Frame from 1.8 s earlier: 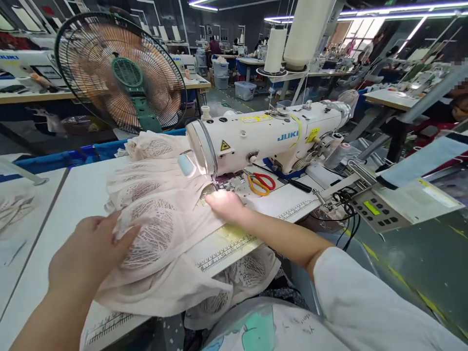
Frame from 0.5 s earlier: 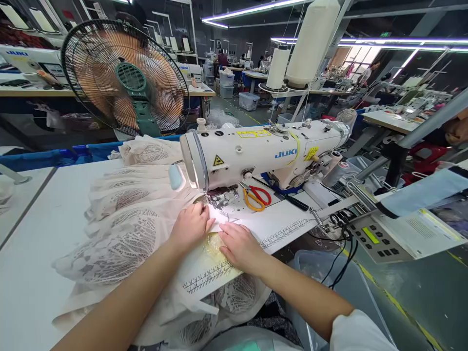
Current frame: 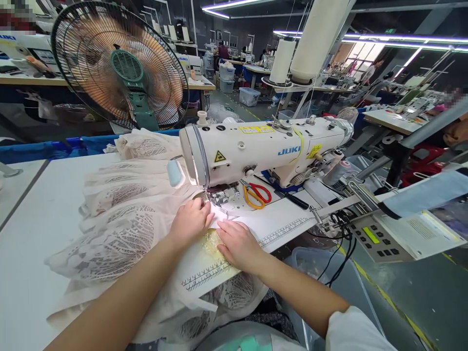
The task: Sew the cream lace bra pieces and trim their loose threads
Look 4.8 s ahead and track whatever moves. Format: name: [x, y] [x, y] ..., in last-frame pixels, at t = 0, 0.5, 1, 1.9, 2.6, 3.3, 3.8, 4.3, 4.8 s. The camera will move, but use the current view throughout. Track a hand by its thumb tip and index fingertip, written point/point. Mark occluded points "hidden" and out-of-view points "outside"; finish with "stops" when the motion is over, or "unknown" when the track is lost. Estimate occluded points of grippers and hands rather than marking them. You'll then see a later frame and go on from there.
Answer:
cream lace bra piece: [130, 255] [129, 250] [138, 251] [142, 241] [142, 237] [139, 262] [152, 283] [150, 269] [159, 265]
left hand: [212, 213]/[209, 208] [208, 211]/[208, 205] [205, 228]/[214, 220] [205, 222]/[209, 221] [203, 210]/[205, 209] [160, 239]/[168, 224] [118, 223]/[123, 220] unknown
right hand: [218, 246]/[214, 233] [215, 245]/[212, 232] [210, 243]/[207, 233] [227, 225]/[221, 228] [225, 225]/[221, 230] [198, 300]/[196, 296] [235, 255]/[239, 263] [216, 231]/[215, 232] [198, 247]/[196, 230]

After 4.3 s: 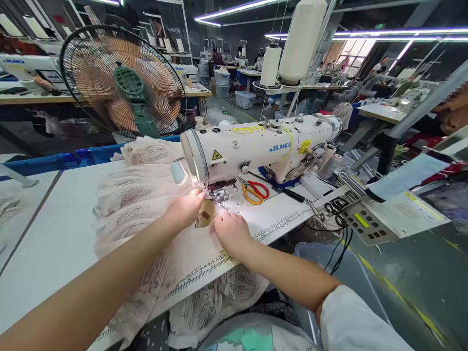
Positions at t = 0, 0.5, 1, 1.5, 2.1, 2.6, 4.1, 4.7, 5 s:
cream lace bra piece: [159, 261] [167, 257] [171, 263] [177, 259] [176, 256] [171, 252] [167, 236] [152, 233] [152, 226]
right hand: [218, 226]/[216, 227] [202, 241]/[199, 226] [209, 248]/[205, 238] [208, 239]/[207, 232] [217, 227]/[213, 224] [218, 227]/[215, 225] [214, 229]/[210, 220] stops

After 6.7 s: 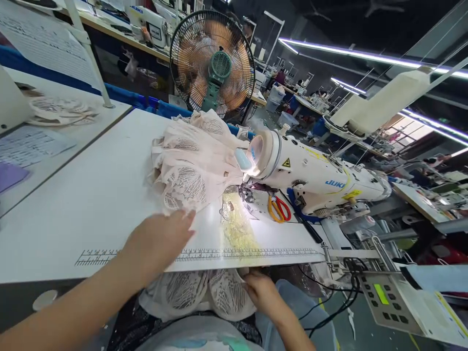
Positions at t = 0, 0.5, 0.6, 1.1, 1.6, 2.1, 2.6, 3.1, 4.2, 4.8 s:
cream lace bra piece: [208, 292] [275, 310] [282, 307] [185, 213] [183, 203] [181, 206] [179, 201] [179, 194] [186, 191] [186, 192]
left hand: [186, 222]/[191, 209] [237, 348]/[250, 287] [251, 335]/[259, 297] [156, 189]/[165, 179] [236, 206]/[239, 204] [239, 213]/[235, 205] [241, 201]/[238, 194] [241, 201]/[238, 199] [232, 208]/[234, 207] [229, 204]/[236, 205]

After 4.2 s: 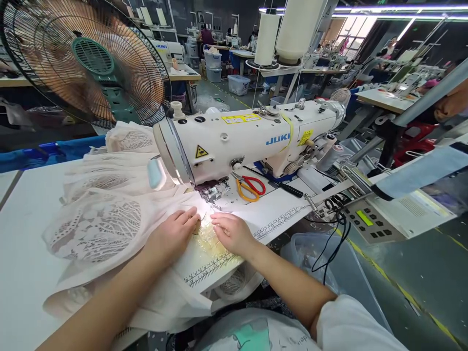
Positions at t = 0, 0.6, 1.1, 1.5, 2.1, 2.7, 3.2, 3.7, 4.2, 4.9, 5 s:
cream lace bra piece: [121, 246] [123, 246] [121, 247] [122, 247] [119, 240] [120, 253] [133, 288] [136, 269] [159, 259] [154, 282] [155, 280]
left hand: [193, 225]/[200, 220] [189, 223]/[201, 216] [189, 221]/[201, 214] [180, 222]/[199, 215] [179, 210]/[194, 206] [165, 226]/[177, 215] unknown
right hand: [214, 227]/[207, 227] [215, 227]/[208, 227] [215, 227]/[208, 228] [215, 227]/[208, 229] [214, 226]/[207, 228] [173, 316]/[180, 299] [206, 267]/[213, 276] [208, 242]/[210, 242] [188, 248]/[184, 227] [208, 245]/[206, 230] [208, 243]/[206, 229]

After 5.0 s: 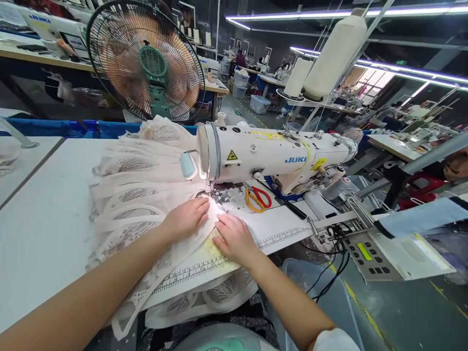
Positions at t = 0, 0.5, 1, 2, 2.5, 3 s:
cream lace bra piece: [157, 261] [156, 255] [157, 252] [145, 224] [140, 215] [136, 216]
left hand: [207, 214]/[210, 206] [209, 212]/[211, 206] [208, 211]/[211, 205] [201, 217]/[214, 215] [199, 206]/[210, 207] [196, 202]/[201, 204]
right hand: [212, 240]/[212, 226] [212, 238]/[212, 225] [212, 238]/[212, 224] [210, 236]/[212, 216] stops

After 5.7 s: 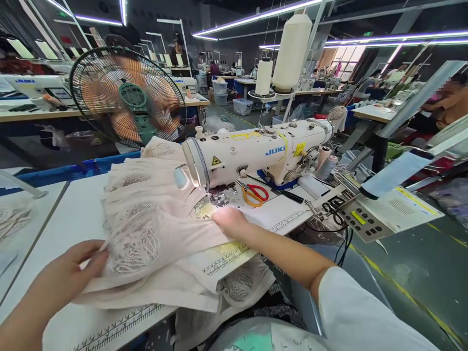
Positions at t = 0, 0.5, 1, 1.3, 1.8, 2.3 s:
cream lace bra piece: [154, 252] [149, 252] [155, 228] [157, 222] [148, 248] [151, 248]
left hand: [100, 241]/[101, 244] [212, 228]/[212, 216] [220, 220]/[218, 218] [220, 220]/[218, 214] [221, 219]/[219, 210] [218, 229]/[214, 218]
right hand: [218, 222]/[214, 226] [211, 224]/[210, 223] [226, 242]/[225, 234] [226, 241]/[223, 231] [227, 242]/[222, 230] [226, 249]/[221, 242]

